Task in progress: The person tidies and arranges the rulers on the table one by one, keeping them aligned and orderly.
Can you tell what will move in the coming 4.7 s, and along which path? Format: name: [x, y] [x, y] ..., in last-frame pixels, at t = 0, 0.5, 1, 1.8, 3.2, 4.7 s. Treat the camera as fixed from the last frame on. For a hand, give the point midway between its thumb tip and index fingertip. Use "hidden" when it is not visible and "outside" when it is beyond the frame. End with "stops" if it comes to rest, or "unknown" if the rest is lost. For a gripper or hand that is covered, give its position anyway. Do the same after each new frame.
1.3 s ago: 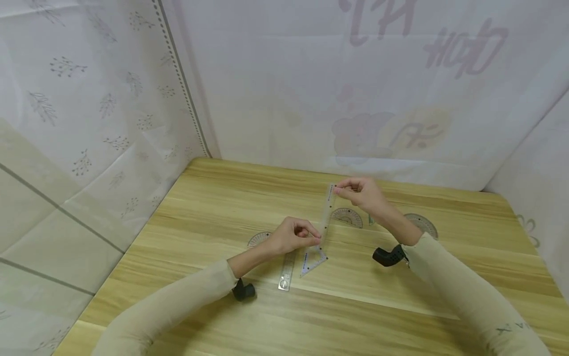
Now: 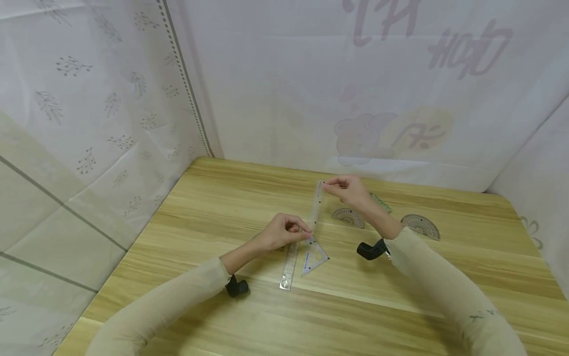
clear straight ruler with black dots: [316, 211] [313, 209] [310, 208] [307, 207] [302, 211] [303, 204]
left hand: [303, 237] [299, 235] [296, 234] [294, 230] [289, 234] [289, 226]
right hand: [317, 187] [314, 186] [311, 186] [310, 185] [306, 191] [304, 183]

